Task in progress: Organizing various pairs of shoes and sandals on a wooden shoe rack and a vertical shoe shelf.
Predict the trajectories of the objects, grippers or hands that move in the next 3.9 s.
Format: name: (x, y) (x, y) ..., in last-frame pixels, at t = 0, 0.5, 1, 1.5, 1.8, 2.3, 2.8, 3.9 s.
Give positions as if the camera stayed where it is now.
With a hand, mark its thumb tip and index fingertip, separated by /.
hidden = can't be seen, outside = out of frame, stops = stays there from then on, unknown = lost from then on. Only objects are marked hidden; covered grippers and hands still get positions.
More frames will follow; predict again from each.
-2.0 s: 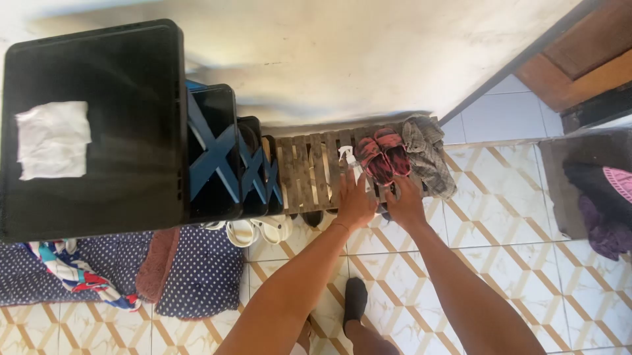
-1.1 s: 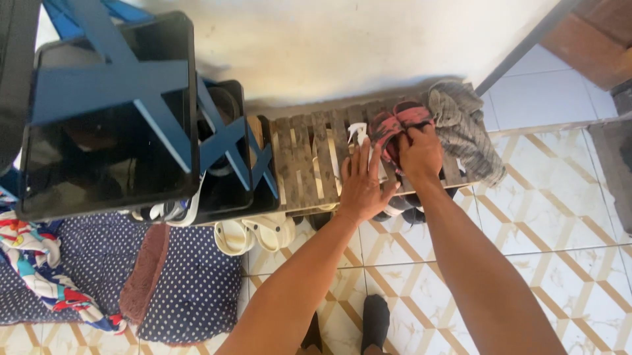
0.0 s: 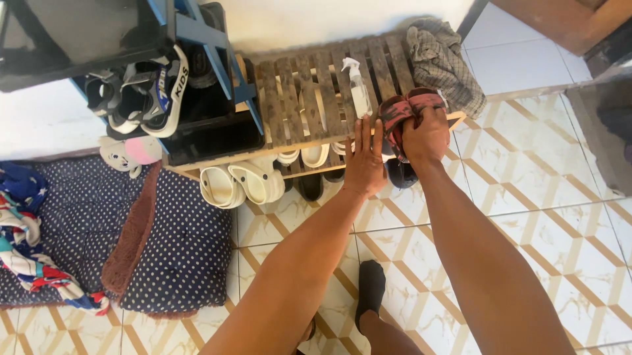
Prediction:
pair of red and black sandals: (410, 120) (400, 149) (384, 216) (379, 215) (383, 222) stops
pair of dark grey sneakers with red laces: hidden hidden (396, 134) (396, 134) (396, 134) (396, 134) (398, 138) (395, 166)
left hand: (381, 166)/(376, 120) (365, 189)/(363, 150) (350, 230)/(344, 204) (343, 229)/(337, 205) (352, 208)/(345, 187) (350, 174)/(344, 149) (379, 171)/(378, 136) (376, 226)/(381, 206)
right hand: (410, 117)/(419, 115) (405, 154)/(409, 149) (383, 214)/(387, 215) (374, 218)/(380, 216) (375, 185)/(387, 179) (368, 152)/(382, 145) (378, 153)/(395, 139) (378, 221)/(381, 210)

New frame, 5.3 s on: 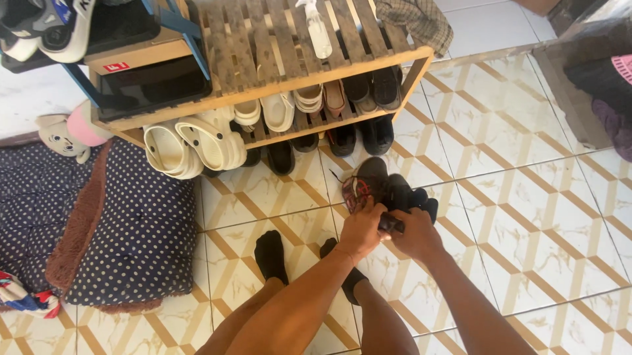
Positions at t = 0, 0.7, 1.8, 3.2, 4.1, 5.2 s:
pair of red and black sandals: (365, 204) (365, 204) (363, 191) (430, 182) stops
pair of dark grey sneakers with red laces: (387, 197) (432, 182) (413, 186) (502, 212) stops
pair of black boots with orange marks: (360, 137) (360, 137) (360, 137) (360, 137) (363, 148) (432, 178)
left hand: (390, 237)/(384, 212) (361, 220)/(350, 199) (375, 209)/(365, 185) (358, 162)/(352, 132) (366, 180)/(370, 177) (378, 185)/(381, 159)
right hand: (394, 229)/(391, 212) (430, 206)/(432, 200) (399, 205)/(400, 197) (361, 154)/(366, 132) (361, 164)/(371, 147) (438, 191)/(449, 174)

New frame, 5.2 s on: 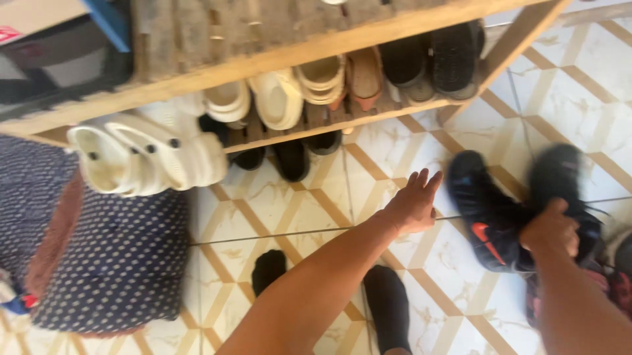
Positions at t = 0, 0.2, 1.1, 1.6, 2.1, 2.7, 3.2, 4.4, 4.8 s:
pair of black boots with orange marks: (523, 209) (529, 212) (547, 219) stops
stacked pair of small beige sandals: (321, 80) (321, 80) (321, 80) (321, 80) (321, 80) (332, 76) (365, 117) (405, 196) (426, 203)
left hand: (431, 213)/(439, 174) (422, 203)/(427, 162) (316, 132)/(338, 82) (135, 173)/(107, 127) (269, 137)/(263, 96) (321, 89)/(312, 69) (359, 179)/(353, 174) (393, 202)/(369, 202) (418, 224)/(411, 219)
right hand: (529, 226)/(551, 201) (505, 220)/(553, 188) (359, 84)/(397, 74) (194, 117)/(209, 87) (301, 93)/(344, 58) (348, 61)/(364, 58) (359, 137)/(374, 121) (415, 206)/(430, 192) (437, 213)/(446, 199)

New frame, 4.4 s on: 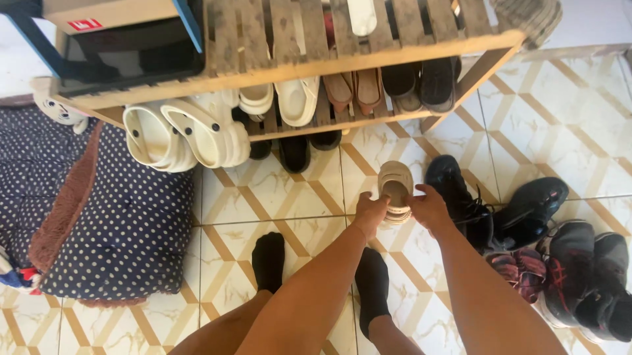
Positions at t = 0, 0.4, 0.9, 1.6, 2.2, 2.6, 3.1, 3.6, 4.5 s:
stacked pair of small beige sandals: (395, 191) (410, 197) (398, 206) stops
brown pointed flat shoe: (338, 91) (338, 91) (338, 91) (337, 85) (339, 112) (343, 114) (349, 157) (352, 195) (351, 197)
brown pointed flat shoe: (367, 89) (367, 89) (367, 89) (364, 83) (370, 122) (377, 122) (384, 164) (378, 196) (377, 192)
left hand: (386, 195)/(366, 195) (405, 213)/(399, 210) (369, 180)/(367, 173) (348, 89)/(341, 94) (350, 146)/(342, 139) (358, 152)/(352, 141) (360, 199)/(353, 186) (361, 232)/(355, 216) (350, 164)/(347, 147)
right hand: (404, 198)/(415, 188) (419, 206)/(426, 196) (418, 175)/(424, 165) (372, 90)/(376, 93) (380, 147)/(382, 140) (388, 142)/(389, 138) (392, 203)/(390, 194) (385, 227)/(388, 221) (369, 161)/(378, 142)

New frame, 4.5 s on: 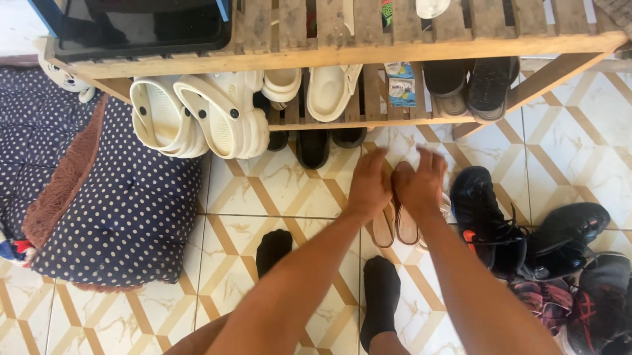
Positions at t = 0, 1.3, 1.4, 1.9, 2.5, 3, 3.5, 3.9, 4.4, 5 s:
small blue and white packet: (400, 85) (400, 85) (400, 85) (397, 97) (391, 104) (407, 168) (422, 224) (401, 239) (415, 252) (441, 256)
left hand: (382, 168)/(380, 148) (372, 155)/(378, 100) (372, 153)/(378, 100) (373, 158)/(379, 105) (374, 149)/(381, 100) (366, 153)/(379, 108) (373, 264)/(360, 220) (395, 234)/(388, 222) (408, 260)/(401, 251) (390, 264)/(390, 264)
right hand: (404, 167)/(417, 146) (390, 120)/(384, 102) (399, 131)/(385, 109) (405, 128)/(397, 115) (392, 132)/(396, 84) (407, 162)/(391, 135) (424, 229)/(431, 221) (412, 237)/(407, 233) (417, 255)/(415, 250) (431, 266)/(442, 262)

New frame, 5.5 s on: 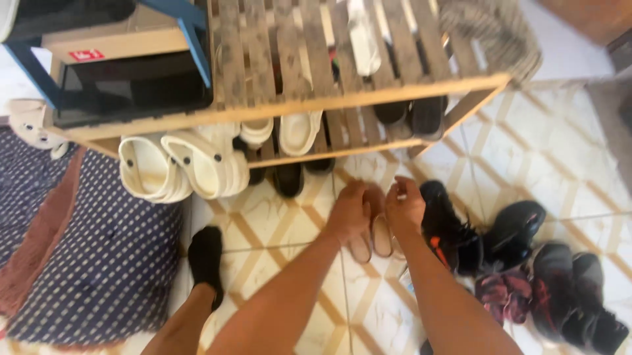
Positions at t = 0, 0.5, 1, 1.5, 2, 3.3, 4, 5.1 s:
pair of black flip-flops: (410, 113) (410, 113) (414, 112) (405, 114) (382, 159) (328, 259) stops
left hand: (363, 203)/(361, 183) (349, 177)/(343, 151) (352, 161)/(354, 153) (346, 159)/(349, 153) (338, 149)/(340, 149) stops
right hand: (395, 186)/(397, 179) (395, 112)/(403, 100) (385, 94)/(400, 83) (399, 104)/(397, 92) (378, 166)/(383, 158) (354, 184)/(361, 182) (374, 133)/(401, 99) (368, 123)/(399, 98)

